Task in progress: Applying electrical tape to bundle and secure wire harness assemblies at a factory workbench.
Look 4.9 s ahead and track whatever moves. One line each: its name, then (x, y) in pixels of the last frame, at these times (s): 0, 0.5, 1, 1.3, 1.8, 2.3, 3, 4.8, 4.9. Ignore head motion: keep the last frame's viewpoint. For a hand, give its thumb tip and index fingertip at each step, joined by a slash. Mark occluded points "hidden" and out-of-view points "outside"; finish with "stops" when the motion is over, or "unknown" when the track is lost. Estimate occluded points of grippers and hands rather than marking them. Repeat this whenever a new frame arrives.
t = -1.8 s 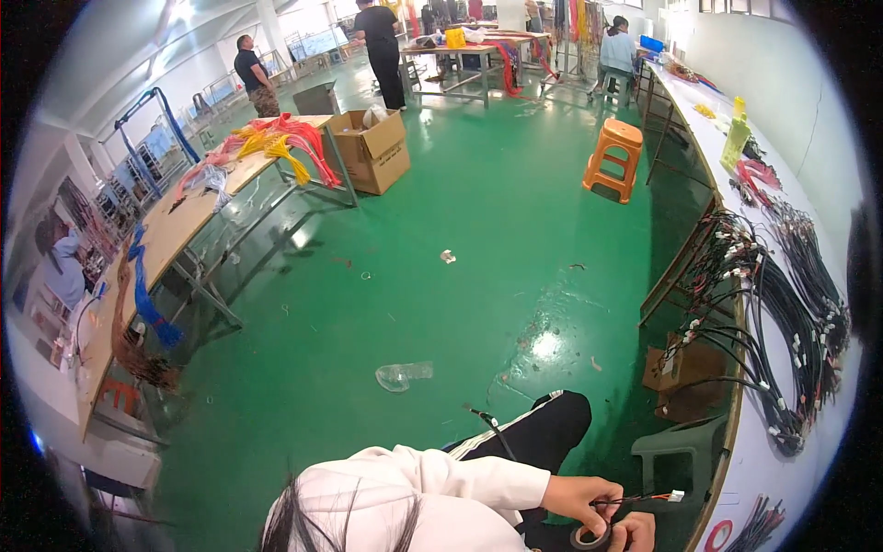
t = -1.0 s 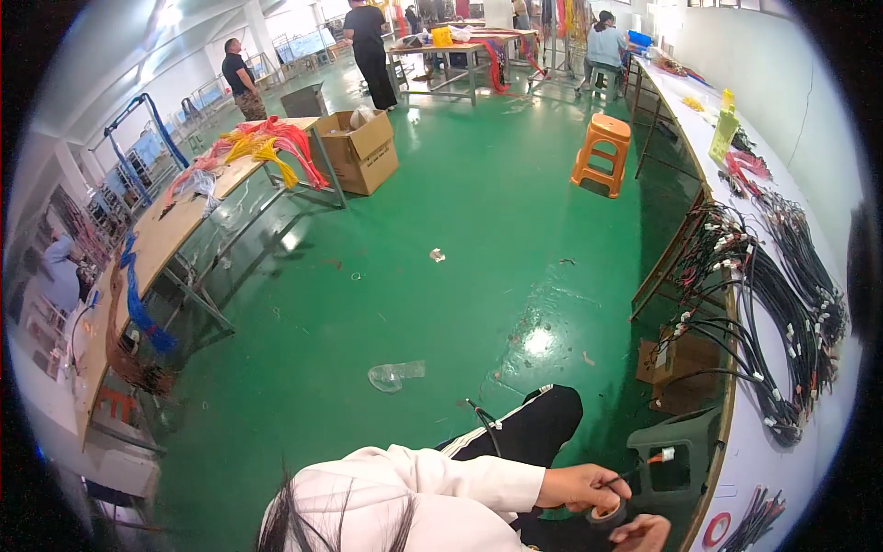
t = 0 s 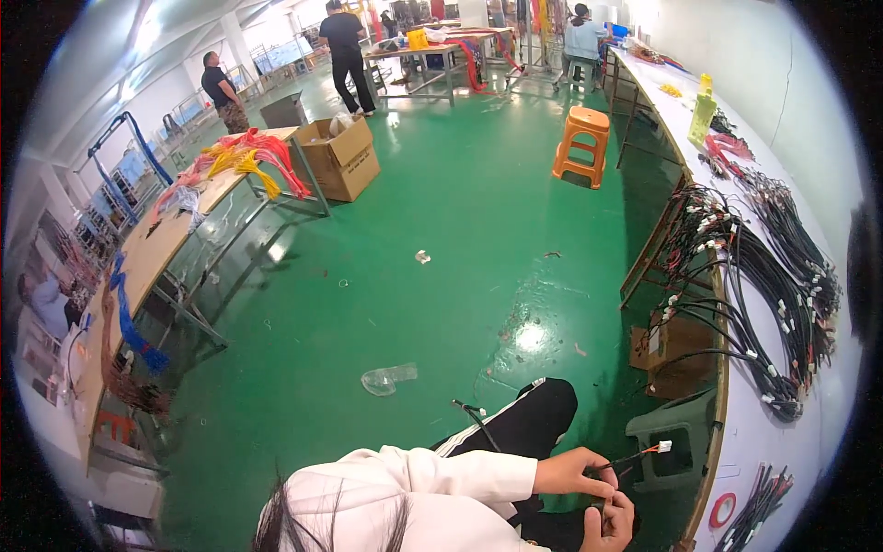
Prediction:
black electrical tape roll: (607, 519) (607, 506) (605, 505) (614, 502) (601, 489) (590, 496) (584, 503) (578, 521) (579, 519)
black wire harness with white connectors: (545, 483) (545, 477) (548, 476) (545, 475) (561, 479) (566, 480) stops
left hand: (611, 493)/(611, 488) (612, 486)/(609, 483) (607, 488)/(604, 486) (607, 492)/(615, 482) (591, 510)/(619, 466) (579, 520)/(607, 478) (579, 526)/(601, 489) (589, 503)/(585, 501) (593, 500)/(588, 498)
right hand: (593, 508)/(602, 508) (595, 510)/(603, 510) (598, 512)/(603, 511) (611, 505)/(614, 498) (596, 505)/(596, 490) (609, 517)/(625, 504) (611, 511)/(619, 508) (557, 533)/(572, 529) (559, 534)/(569, 528)

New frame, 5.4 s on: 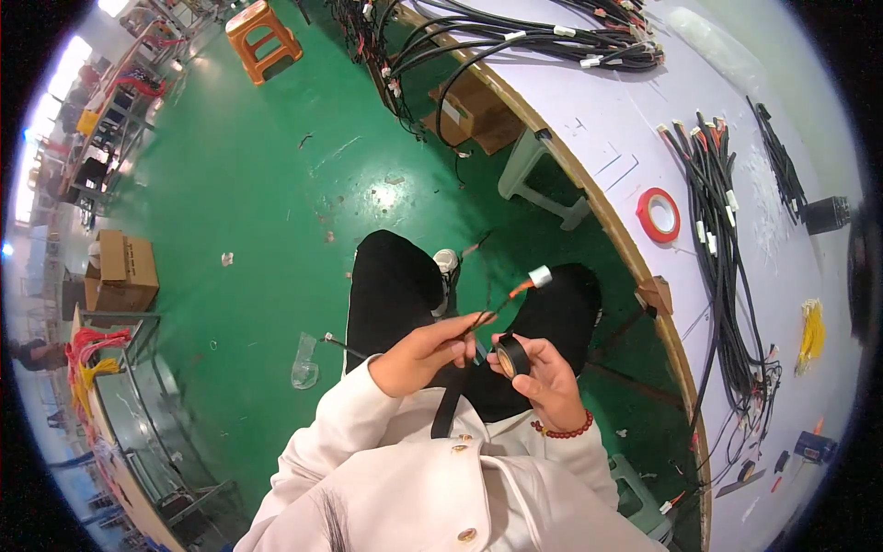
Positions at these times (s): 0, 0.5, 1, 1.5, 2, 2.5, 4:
black electrical tape roll: (512, 356) (491, 357) (519, 401) (624, 282) (625, 160) stops
black wire harness with white connectors: (439, 352) (445, 357) (437, 352) (440, 337) (428, 333) (449, 370) (451, 381)
left hand: (466, 348)/(487, 314) (466, 357)/(474, 343) (455, 355)/(465, 339) (445, 343)/(461, 331) (433, 339)/(450, 323) (450, 378)/(452, 366) (458, 396)/(453, 387)
right hand: (517, 381)/(512, 355) (492, 377)/(498, 341) (525, 433)/(516, 367) (593, 318)/(645, 258) (505, 317)/(503, 290) (481, 374)/(485, 367) (480, 389)/(479, 383)

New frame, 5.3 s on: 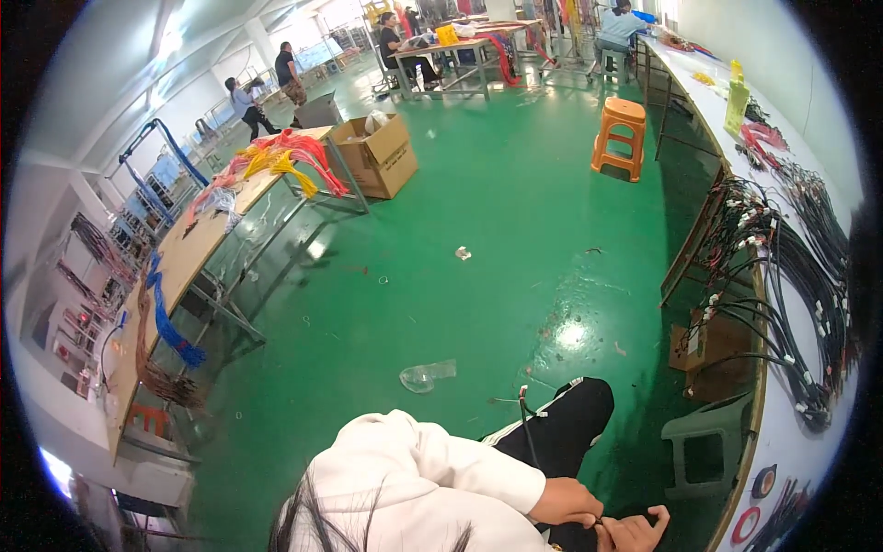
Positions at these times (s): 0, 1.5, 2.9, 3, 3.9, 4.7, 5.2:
black electrical tape roll: (764, 482) (764, 482) (756, 484) (751, 486) (607, 518) (599, 533) (597, 537)
black wire harness with white connectors: (579, 513) (594, 506) (615, 447) (615, 447) (591, 507) stops
left hand: (594, 522)/(581, 522) (600, 515)/(590, 512) (622, 445)/(605, 461) (624, 446)/(607, 462) (608, 520)/(581, 533) stops
right hand: (606, 524)/(610, 521) (614, 522)/(624, 511) (747, 486)/(765, 468) (733, 494)/(746, 474) (623, 514)/(609, 491) (595, 551)/(610, 510) outside/(605, 516)

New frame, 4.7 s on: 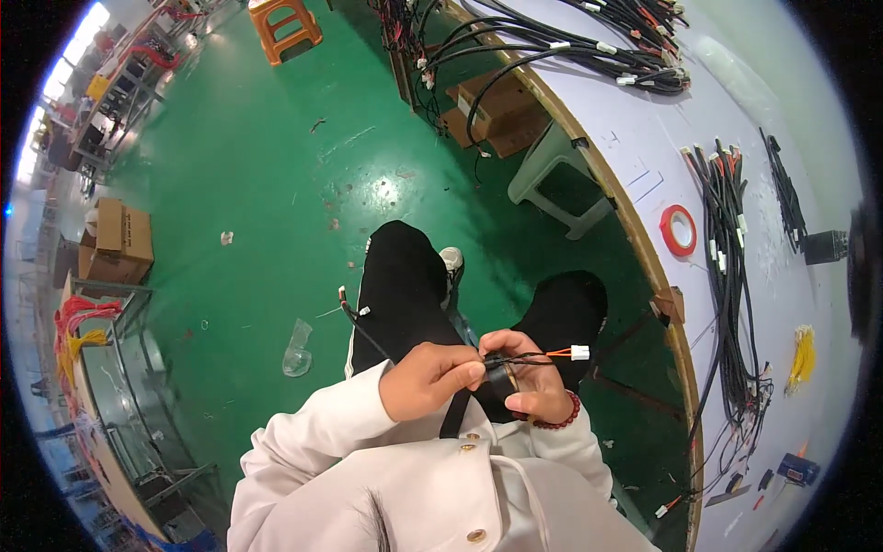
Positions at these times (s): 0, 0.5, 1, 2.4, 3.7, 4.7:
black electrical tape roll: (501, 378) (501, 385) (494, 362) (487, 354) (498, 356) (490, 327)
black wire harness with white connectors: (455, 367) (456, 366) (448, 352) (441, 339) (447, 341) (452, 339)
left hand: (483, 369)/(473, 389) (483, 371)/(475, 390) (469, 358)/(458, 363) (461, 341)/(457, 355) (470, 351)/(465, 355) (476, 340)/(485, 356)
right hand: (514, 403)/(489, 346) (514, 410)/(486, 359) (501, 388)/(493, 350) (485, 378)/(474, 363) (508, 368)/(489, 360) (494, 366)/(512, 302)

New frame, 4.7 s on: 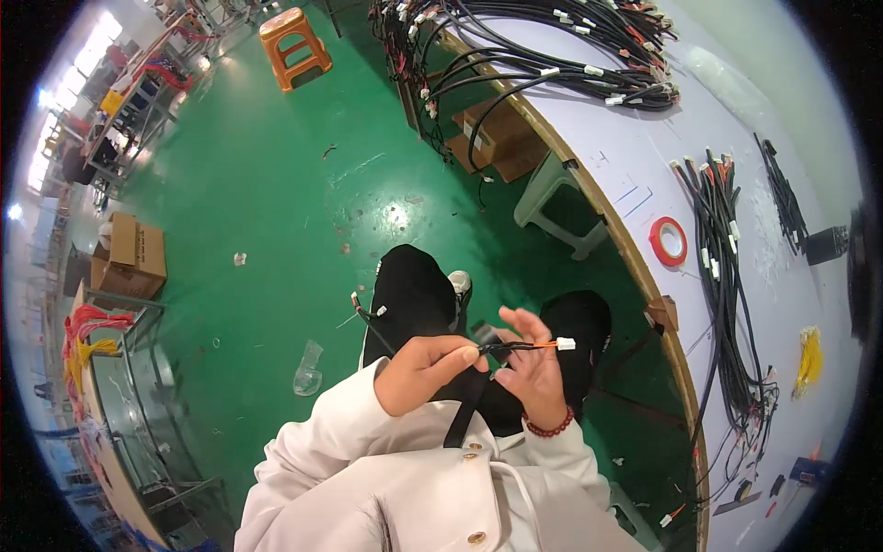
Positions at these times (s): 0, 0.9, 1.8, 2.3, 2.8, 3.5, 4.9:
black electrical tape roll: (488, 339) (481, 331) (484, 394) (695, 312) (766, 397) hidden hidden
black wire harness with white connectors: (455, 353) (450, 355) (427, 319) (389, 242) outside (571, 63) hidden
left hand: (474, 351)/(484, 366) (466, 355)/(465, 349) (430, 311)/(428, 311) (384, 222)/(390, 232) outside (437, 54)/(452, 54) (504, 98)/(517, 86)
right hand: (493, 377)/(510, 317) (537, 365)/(512, 362) (477, 379)/(467, 392) (691, 315)/(698, 308) (762, 394)/(769, 386) (755, 458)/(759, 453) (727, 480)/(730, 480)

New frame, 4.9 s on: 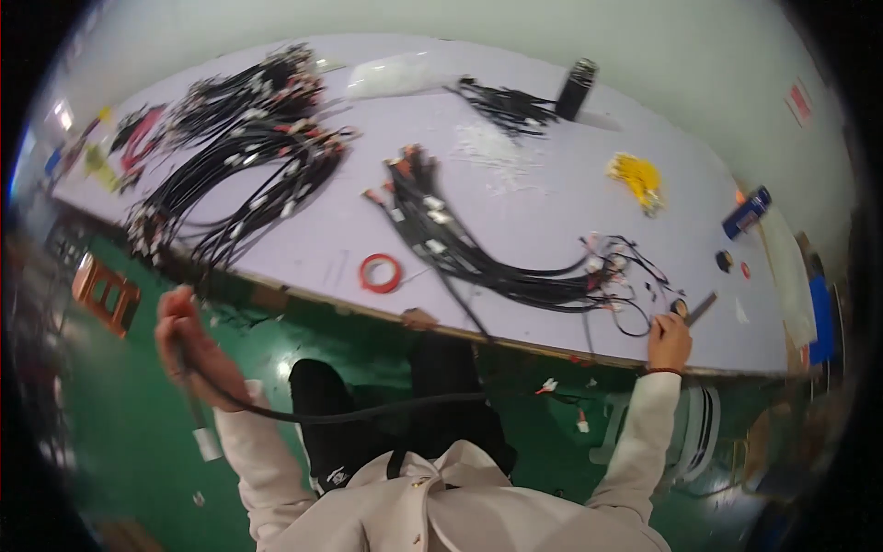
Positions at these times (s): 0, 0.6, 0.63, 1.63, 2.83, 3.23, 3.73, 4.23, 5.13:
black wire harness with white connectors: (324, 418) (304, 489) (305, 484) (350, 422) (361, 426) (361, 421) (304, 432) (273, 426) (278, 429)
left hand: (190, 326)/(188, 316) (212, 389)/(210, 381) (221, 385)/(219, 378) (323, 407)/(296, 381) (333, 425)/(329, 408) (325, 415)/(326, 403) (195, 391)/(200, 370) (150, 414)/(159, 407) (140, 418)/(153, 415)
right hand: (657, 324)/(660, 320) (522, 383)/(519, 365) (463, 411)/(457, 394) (343, 419)/(340, 411) (350, 429)/(352, 422) (347, 406)/(333, 399) (368, 443)/(360, 435) (388, 438)/(382, 432) (396, 426)/(393, 422)

